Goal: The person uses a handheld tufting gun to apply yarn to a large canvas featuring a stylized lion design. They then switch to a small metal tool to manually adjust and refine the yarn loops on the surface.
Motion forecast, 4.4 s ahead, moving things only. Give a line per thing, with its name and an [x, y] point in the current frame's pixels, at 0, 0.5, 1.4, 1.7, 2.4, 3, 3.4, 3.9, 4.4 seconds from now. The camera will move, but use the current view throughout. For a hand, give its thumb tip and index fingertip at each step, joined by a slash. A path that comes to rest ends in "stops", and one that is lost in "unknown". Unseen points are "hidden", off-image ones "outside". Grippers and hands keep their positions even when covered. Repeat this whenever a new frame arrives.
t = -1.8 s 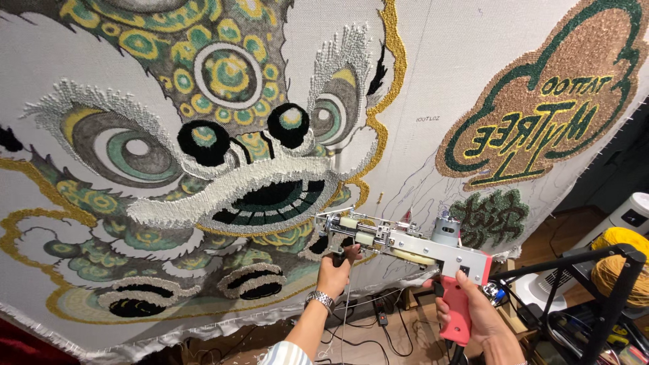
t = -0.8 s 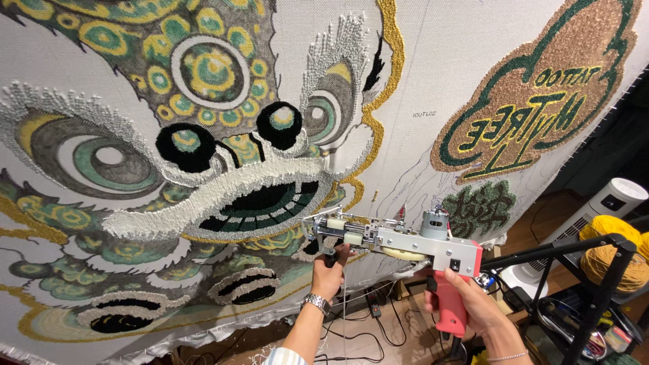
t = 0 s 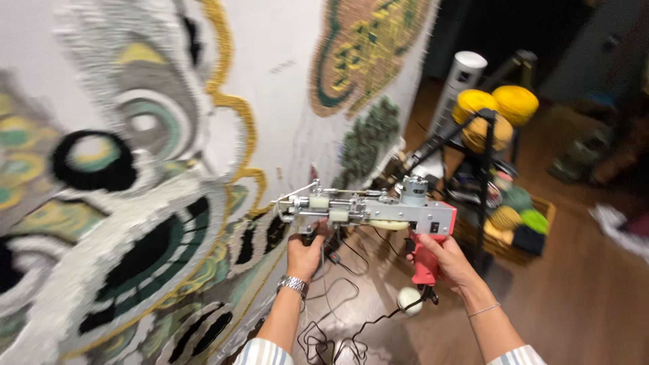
tufting gun with red handle: [380, 213] outside outside outside outside outside outside hidden hidden
left hand: [325, 227]/[326, 225] [480, 356]/[469, 359] outside outside outside [482, 297]/[482, 295] [472, 217]/[470, 218] [463, 198]/[461, 200] [455, 199]/[454, 200]
right hand: [427, 236]/[417, 236] outside outside outside outside [513, 358]/[500, 358] [512, 252]/[502, 253] [509, 225]/[503, 226] [493, 222]/[493, 214]

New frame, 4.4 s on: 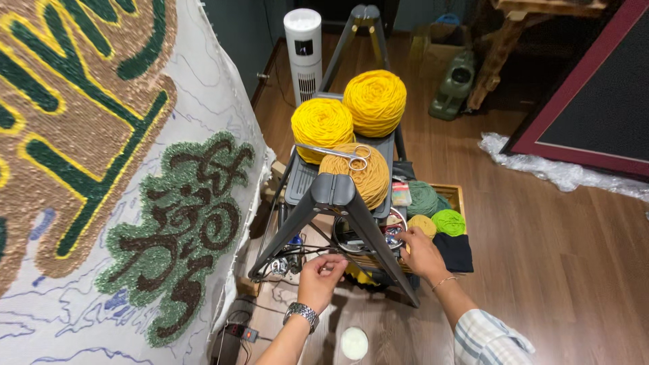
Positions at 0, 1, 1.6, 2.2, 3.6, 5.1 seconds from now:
small metal tweezers: hidden hidden hidden [367, 196] [423, 177] [228, 290]
left hand: [344, 263]/[345, 261] [351, 216]/[348, 210] [362, 204]/[364, 201] [340, 209]/[338, 208] [355, 214]/[355, 213] [204, 333]/[209, 318]
right hand: [402, 249]/[397, 238] [394, 182]/[391, 182] [388, 194]/[382, 191] [378, 196]/[374, 193] [431, 165]/[427, 166] [229, 304]/[221, 293]

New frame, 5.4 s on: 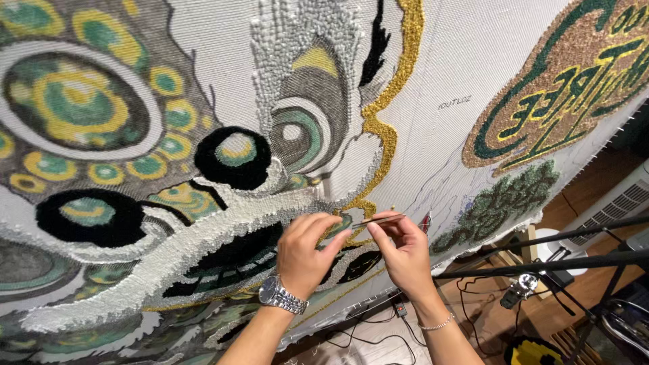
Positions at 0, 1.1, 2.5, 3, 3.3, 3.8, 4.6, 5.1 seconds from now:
small metal tweezers: [377, 220] [253, 185] [261, 184] [269, 182] [258, 183] [273, 181] [263, 185] [256, 183]
left hand: [347, 235]/[337, 220] [240, 193]/[236, 153] stops
right hand: [373, 228]/[373, 218] [244, 191]/[243, 179] [251, 187]/[251, 177] [254, 184]/[255, 177] [250, 186]/[251, 177] [257, 183]/[259, 177] [252, 187]/[254, 181] [247, 186]/[249, 179]

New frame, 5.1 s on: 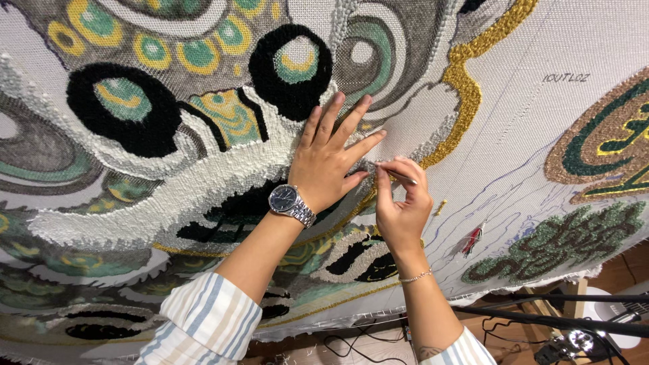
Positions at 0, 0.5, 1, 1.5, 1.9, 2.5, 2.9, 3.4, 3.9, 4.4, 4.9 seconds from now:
small metal tweezers: [393, 171] [388, 171] [411, 182] [392, 176] [403, 182] [406, 181] [397, 180] [381, 181] [392, 188] [406, 184] [385, 181]
left hand: [366, 175]/[383, 136] [365, 175]/[383, 137] [366, 178]/[383, 138] [363, 177]/[382, 137] [364, 178]/[383, 138] [363, 179]/[382, 139] [364, 181]/[382, 140] [363, 177]/[381, 141] [365, 180]/[382, 141] [356, 160]/[381, 140] [353, 160]/[379, 141]
right hand: [382, 172]/[386, 165] [379, 174]/[382, 167] [392, 176]/[397, 172] [380, 174]/[384, 169] [387, 179]/[391, 172] [392, 180]/[395, 174] [385, 177]/[382, 172] [368, 172]/[374, 168] [383, 185]/[382, 180] [401, 181]/[389, 173] [379, 181]/[379, 170]

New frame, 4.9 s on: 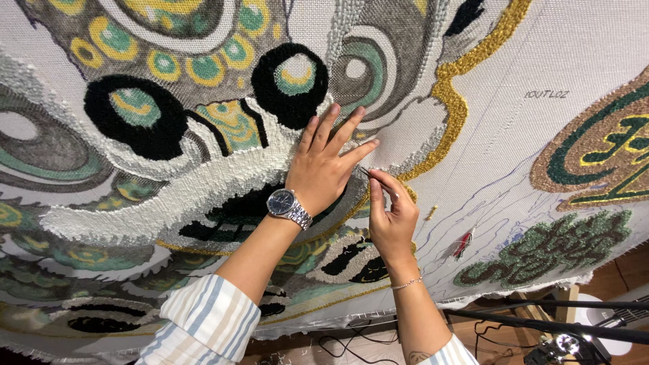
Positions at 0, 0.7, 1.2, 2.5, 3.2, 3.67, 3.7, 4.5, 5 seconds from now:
small metal tweezers: [379, 182] [395, 185] [377, 183] [391, 190] [392, 184] [395, 187] [393, 186] [393, 190] [396, 193]
left hand: [349, 162]/[375, 144] [348, 164]/[376, 144] [351, 162]/[375, 145] [361, 178]/[376, 144] [361, 178]/[376, 146] [359, 178]/[375, 144] [358, 179]/[375, 144] [357, 179]/[374, 144] [355, 186]/[376, 144]
right hand: [374, 183]/[374, 172] [386, 182]/[384, 172] [372, 183]/[372, 172] [379, 187]/[383, 177] [379, 182]/[381, 175] [385, 186]/[388, 177] [383, 186]/[386, 177] [381, 187]/[384, 178] [385, 189]/[390, 181]

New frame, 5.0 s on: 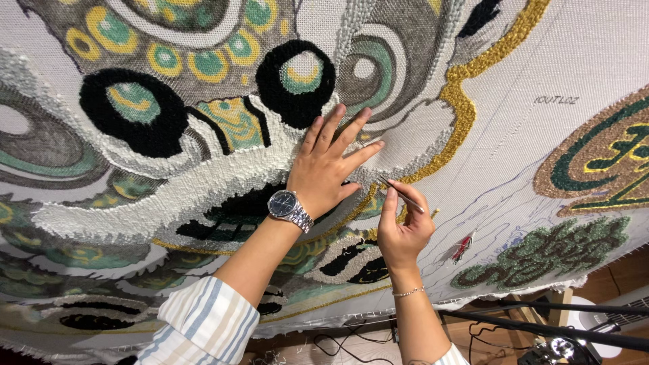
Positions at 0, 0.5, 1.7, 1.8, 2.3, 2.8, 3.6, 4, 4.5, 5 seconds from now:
small metal tweezers: [403, 196] [388, 190] [402, 196] [406, 198] [408, 199] [401, 191] [423, 201] [403, 193] stops
left hand: [360, 188]/[383, 145] [352, 191]/[385, 144] [356, 189]/[383, 143] [356, 189]/[384, 143] [369, 185]/[383, 148] stops
right hand: [391, 192]/[396, 184] [375, 187]/[379, 177] [386, 190]/[391, 182] [391, 191]/[396, 183] [394, 193]/[399, 186] [389, 187]/[393, 179] [408, 194]/[411, 186] [392, 190]/[394, 182] [388, 186]/[390, 178] [393, 187]/[395, 178]

